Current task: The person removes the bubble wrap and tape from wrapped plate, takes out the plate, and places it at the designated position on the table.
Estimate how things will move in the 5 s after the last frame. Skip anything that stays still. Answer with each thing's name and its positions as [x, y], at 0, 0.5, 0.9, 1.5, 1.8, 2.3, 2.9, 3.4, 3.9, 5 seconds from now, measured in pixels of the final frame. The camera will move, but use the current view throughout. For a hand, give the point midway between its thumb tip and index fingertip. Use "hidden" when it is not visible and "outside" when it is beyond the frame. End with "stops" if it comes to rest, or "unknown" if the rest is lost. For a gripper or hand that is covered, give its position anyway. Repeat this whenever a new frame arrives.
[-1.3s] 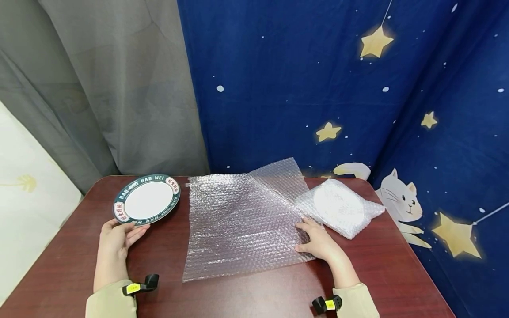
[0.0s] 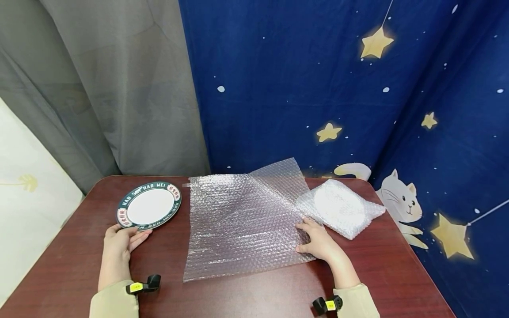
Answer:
left hand: [120, 227] [121, 228] [119, 226] [104, 222] [117, 214] [142, 205] [167, 197] [205, 202] [234, 199] [286, 213]
right hand: [293, 238] [293, 238] [293, 238] [294, 236] [295, 234] [300, 228] [315, 221] [338, 217] [353, 219] [368, 223]

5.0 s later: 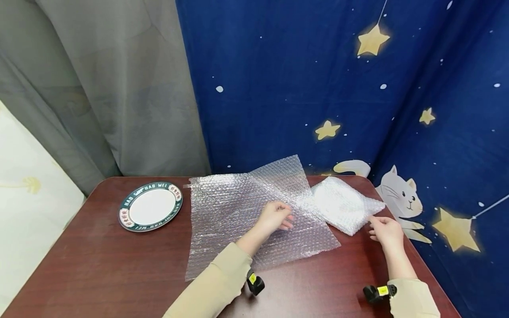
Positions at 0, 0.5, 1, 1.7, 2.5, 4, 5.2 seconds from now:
bubble-wrapped plate: [340, 204] [340, 204] [340, 204] [340, 204] [340, 204] [350, 202] [360, 189]
left hand: [287, 211] [304, 213] [315, 216] [326, 223] [332, 223] [337, 219] [341, 210]
right hand: [369, 220] [369, 217] [367, 215] [359, 219] [357, 221] [366, 226] [377, 215]

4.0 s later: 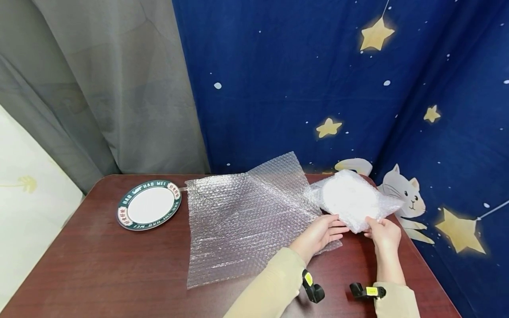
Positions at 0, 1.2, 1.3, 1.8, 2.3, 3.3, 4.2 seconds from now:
bubble-wrapped plate: [351, 200] [360, 186] [361, 185] [360, 182] [354, 181] [327, 184] [308, 188]
left hand: [338, 217] [341, 207] [342, 205] [340, 199] [335, 201] [308, 205] [287, 208]
right hand: [367, 224] [378, 212] [378, 211] [378, 209] [374, 208] [344, 209] [322, 215]

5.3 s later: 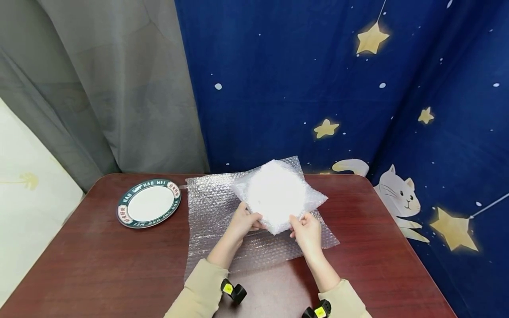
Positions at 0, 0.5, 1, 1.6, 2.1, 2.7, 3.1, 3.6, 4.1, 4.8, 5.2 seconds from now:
bubble-wrapped plate: [278, 194] [269, 199] [263, 201] [262, 205] stops
left hand: [254, 214] [243, 210] [238, 212] [236, 216] [237, 215] [236, 214] [229, 209] [234, 211] stops
right hand: [291, 222] [282, 225] [275, 227] [273, 230] [273, 231] [272, 234] [272, 234] [275, 232] [266, 221] [249, 213] [243, 214]

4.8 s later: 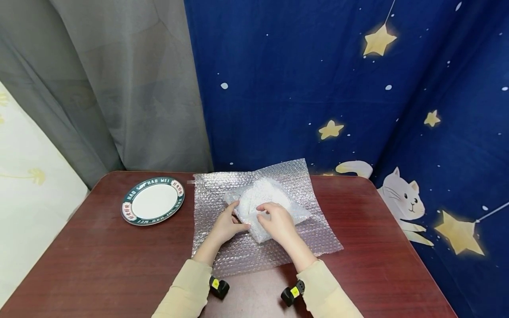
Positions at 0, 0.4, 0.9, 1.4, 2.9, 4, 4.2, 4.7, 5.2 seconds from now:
right hand: [252, 213] [246, 214] [245, 218] [245, 220] [248, 224] [254, 228] [256, 230] [262, 224] [272, 226]

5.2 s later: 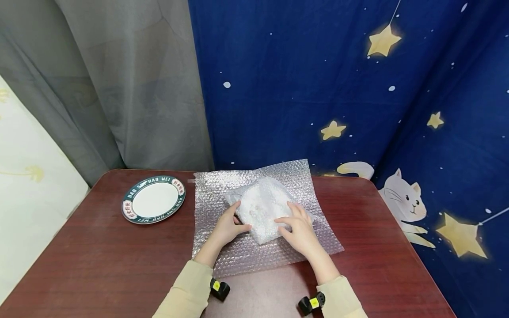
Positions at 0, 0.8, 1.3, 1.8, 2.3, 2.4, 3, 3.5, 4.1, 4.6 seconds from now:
left hand: [240, 214] [241, 214] [240, 213] [240, 213] [241, 213] [241, 213] [238, 205] [232, 202] stops
right hand: [273, 226] [289, 218] [302, 208] [310, 210] [310, 211] [309, 212] [309, 215] [309, 218] [307, 223] [306, 225]

